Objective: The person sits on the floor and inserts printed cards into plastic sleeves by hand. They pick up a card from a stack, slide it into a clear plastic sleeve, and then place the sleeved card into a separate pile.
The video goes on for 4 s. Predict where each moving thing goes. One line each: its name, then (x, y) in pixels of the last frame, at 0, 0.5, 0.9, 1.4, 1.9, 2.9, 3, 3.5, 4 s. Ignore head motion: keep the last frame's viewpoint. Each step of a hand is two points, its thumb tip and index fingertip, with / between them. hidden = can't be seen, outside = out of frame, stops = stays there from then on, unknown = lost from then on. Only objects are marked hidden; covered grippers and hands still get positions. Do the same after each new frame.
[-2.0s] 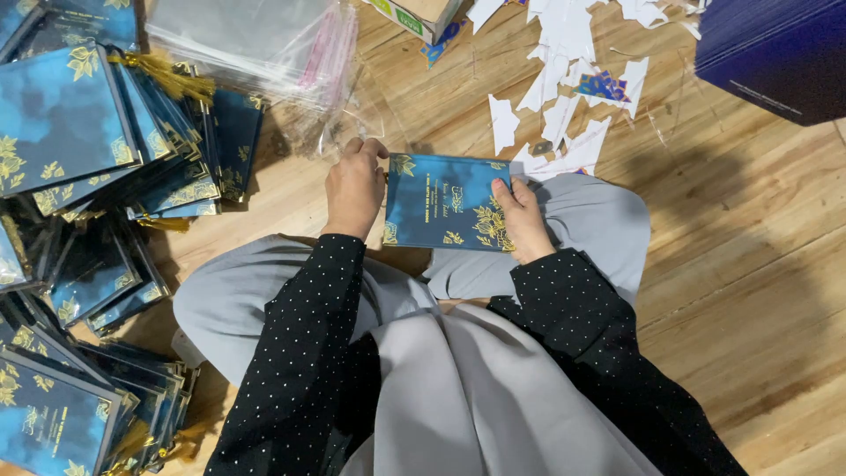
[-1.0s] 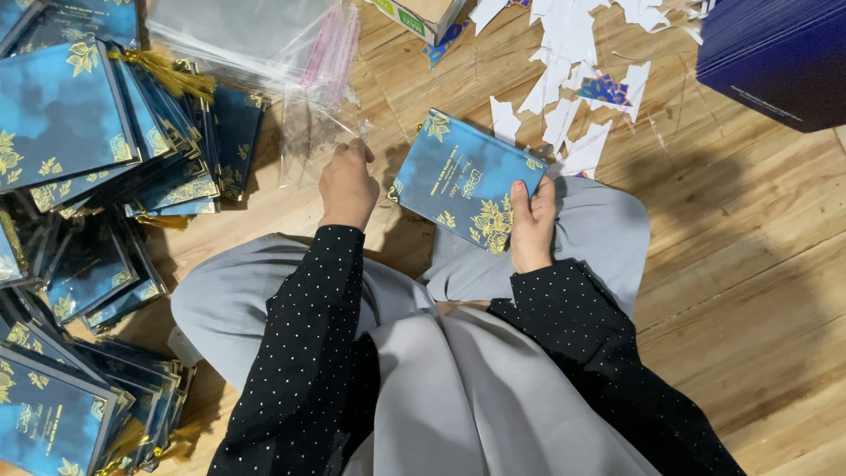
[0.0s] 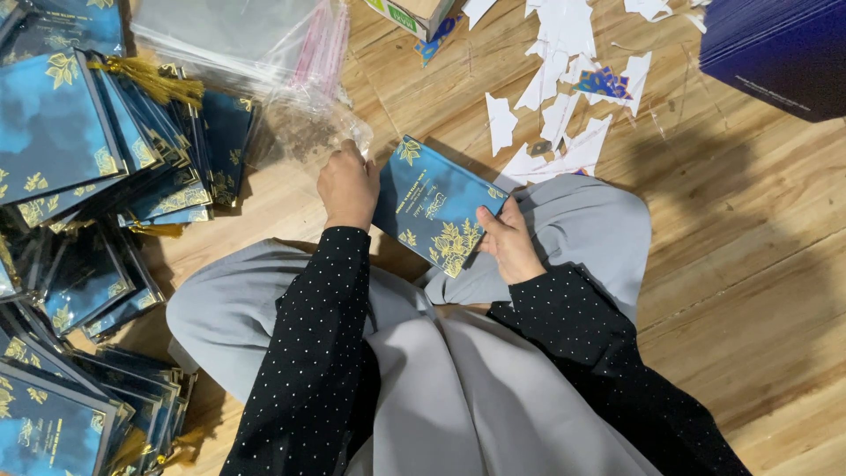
blue booklet with gold floral print: (438, 205) (441, 222) (443, 206) (437, 201) (433, 198) (439, 213) (441, 214) (448, 185) (438, 198)
clear plastic sleeve: (317, 132) (311, 120) (314, 137) (317, 143) (332, 140) (335, 137) (333, 134) (328, 148) (328, 142)
left hand: (366, 166)/(360, 167) (353, 165)/(350, 161) (366, 181)/(365, 174) (360, 192)/(363, 175) (363, 193)/(370, 166) (374, 178)/(389, 162) (379, 170)/(390, 157) (362, 189)/(367, 161) (372, 186)/(371, 155)
right hand: (481, 206)/(487, 196) (498, 195)/(492, 191) (499, 186)/(497, 179) (493, 191)/(493, 178) (481, 195)/(487, 189) (485, 195)/(501, 177) (493, 198)/(497, 180) (505, 185)/(511, 172) (485, 197)/(500, 187)

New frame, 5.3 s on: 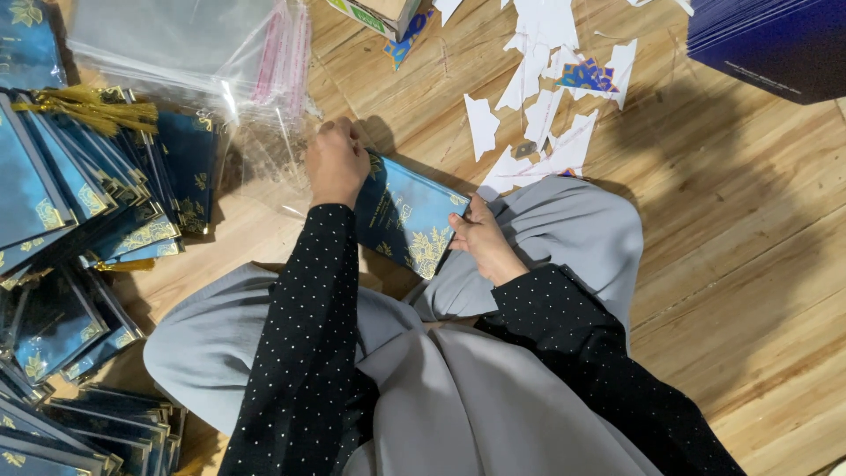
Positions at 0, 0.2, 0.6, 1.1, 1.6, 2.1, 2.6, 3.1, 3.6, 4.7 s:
blue booklet with gold floral print: (410, 214) (407, 213) (400, 215) (400, 218) (402, 206) (392, 204) (392, 203) (419, 226) (421, 225) (413, 231)
clear plastic sleeve: (275, 156) (272, 152) (266, 146) (275, 146) (288, 146) (288, 123) (341, 119) (377, 131) (370, 129) (368, 144)
left hand: (353, 147)/(352, 143) (353, 148)/(356, 141) (348, 150)/(350, 143) (372, 156)/(372, 161) (335, 134)/(288, 120) (327, 204)/(326, 205) (340, 199)/(332, 192) (371, 210)/(366, 197) (373, 217)/(373, 210) (379, 224)/(373, 221)
right hand: (450, 212)/(469, 193) (452, 212)/(464, 192) (450, 211)/(451, 197) (449, 212)/(449, 196) (446, 207)/(451, 194) (439, 220)/(445, 201) (430, 214)/(450, 192) (457, 177)/(452, 172) (462, 179)/(457, 182) (441, 201)/(445, 190)

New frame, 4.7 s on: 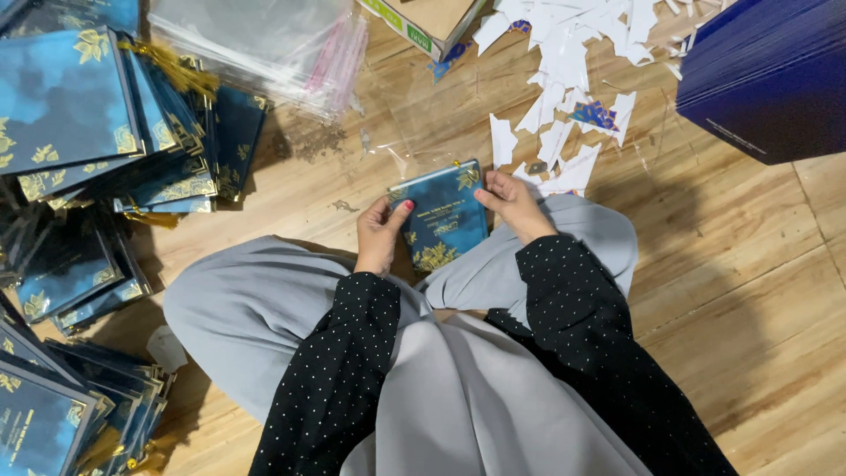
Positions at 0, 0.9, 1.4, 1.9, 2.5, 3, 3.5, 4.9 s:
blue booklet with gold floral print: (442, 216) (423, 170) (444, 177) stops
clear plastic sleeve: (416, 130) (384, 105) (453, 109) (433, 111) (447, 108) (438, 146) (438, 152) (442, 161)
left hand: (413, 202)/(407, 200) (368, 160)/(364, 154) (411, 194)/(406, 173) (411, 200)/(406, 180) (415, 164)/(413, 155) (425, 191)/(420, 162) (428, 192)/(410, 158) (416, 192)/(413, 169)
right hand: (471, 192)/(474, 185) (455, 210)/(460, 213) (469, 182)/(480, 162) (467, 186)/(478, 167) (482, 180)/(492, 169) (477, 183)/(491, 182) (471, 184)/(483, 176) (477, 178)/(486, 164)

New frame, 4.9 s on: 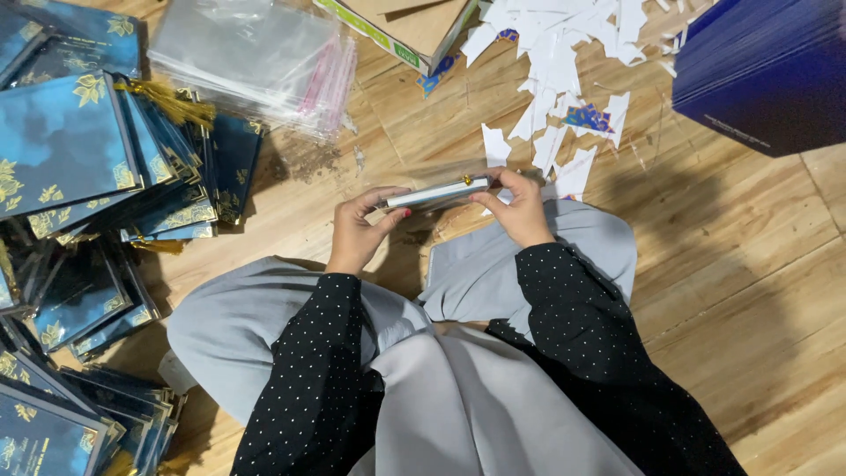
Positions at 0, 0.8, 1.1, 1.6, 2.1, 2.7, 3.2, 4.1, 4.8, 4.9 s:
blue booklet with gold floral print: (438, 196) (405, 184) (412, 187) (417, 196) (404, 206) (413, 215) (425, 170) (431, 182) (437, 200) (432, 185)
clear plastic sleeve: (434, 182) (378, 152) (373, 163) (319, 176) (313, 172) (349, 192) (399, 113) (430, 156) (436, 191) (433, 166)
left hand: (409, 214)/(405, 192) (365, 193)/(357, 185) (360, 192)/(366, 199) (246, 209)/(287, 153) (256, 211)/(328, 130) (347, 154)/(427, 135) (329, 196)/(372, 163) (406, 200)/(401, 184) (407, 214)/(405, 193) (426, 219)/(407, 164)
right hand: (470, 197)/(477, 182) (442, 203)/(455, 184) (449, 207)/(447, 210) (463, 213)/(459, 211) (456, 227)/(447, 222) (448, 238)/(464, 255) (448, 214)/(454, 220) (461, 188)/(472, 185) (473, 193)/(464, 181) (464, 187)/(463, 175)

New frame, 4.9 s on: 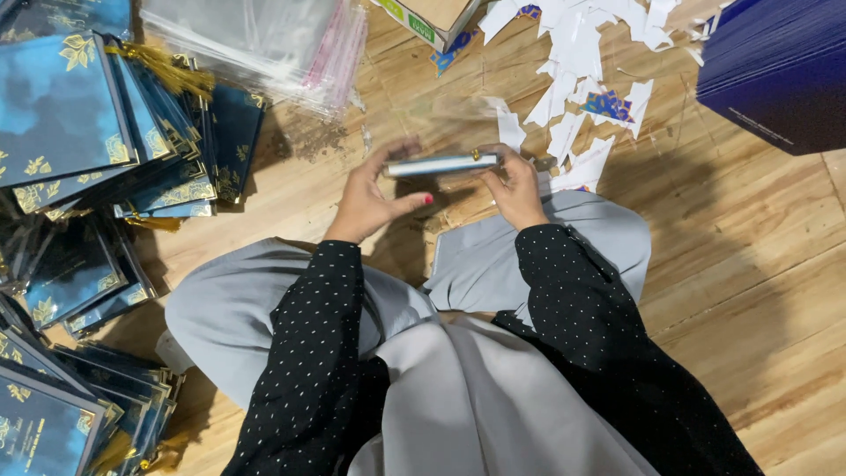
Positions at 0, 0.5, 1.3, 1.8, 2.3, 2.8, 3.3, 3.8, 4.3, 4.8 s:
blue booklet with gold floral print: (443, 165) (441, 203) (423, 173) (411, 165) (419, 154) (438, 227) (470, 192) (452, 177) (453, 203) (444, 204)
clear plastic sleeve: (446, 145) (438, 175) (404, 138) (383, 128) (385, 128) (411, 234) (459, 217) (453, 200) (452, 216) (445, 195)
left hand: (436, 202)/(418, 142) (399, 162)/(387, 161) (375, 173)/(373, 171) (369, 166)/(360, 169) (403, 173)/(399, 170) (437, 218)/(418, 162) (451, 206)/(450, 185) (434, 195)/(419, 173) (415, 187)/(418, 194) (405, 183)/(405, 179)
right hand: (476, 169)/(476, 156) (469, 183)/(468, 176) (467, 207)/(474, 203) (451, 200)/(451, 206) (460, 193)/(456, 194) (484, 197)/(479, 203) (501, 183)/(499, 167) (510, 178)/(506, 161) (498, 182)/(488, 182) (484, 176)/(480, 177)

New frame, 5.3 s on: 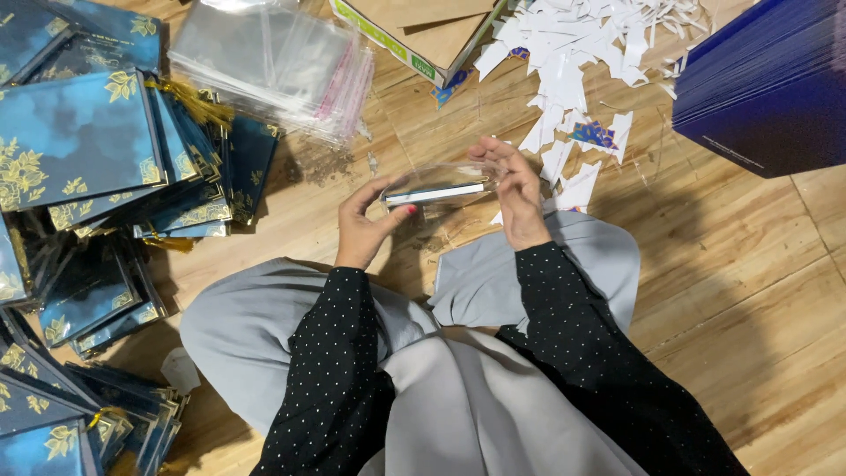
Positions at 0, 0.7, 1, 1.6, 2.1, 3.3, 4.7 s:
blue booklet with gold floral print: (435, 194) (447, 192) (449, 208) (445, 215) (444, 236) (448, 207) (435, 194)
clear plastic sleeve: (438, 182) (450, 177) (451, 196) (444, 204) (440, 205) (447, 180) (435, 171)
left hand: (418, 211)/(400, 176) (406, 191)/(401, 184) (423, 210)/(409, 174) (409, 187)/(409, 178) (395, 187)/(398, 183) (399, 152)/(405, 153) (400, 144)/(402, 139)
right hand: (508, 182)/(484, 138) (496, 174)/(503, 170) (498, 172)/(503, 169) (482, 167)/(476, 163) (480, 168)/(477, 168) (478, 143)/(480, 148) (449, 123)/(448, 115)

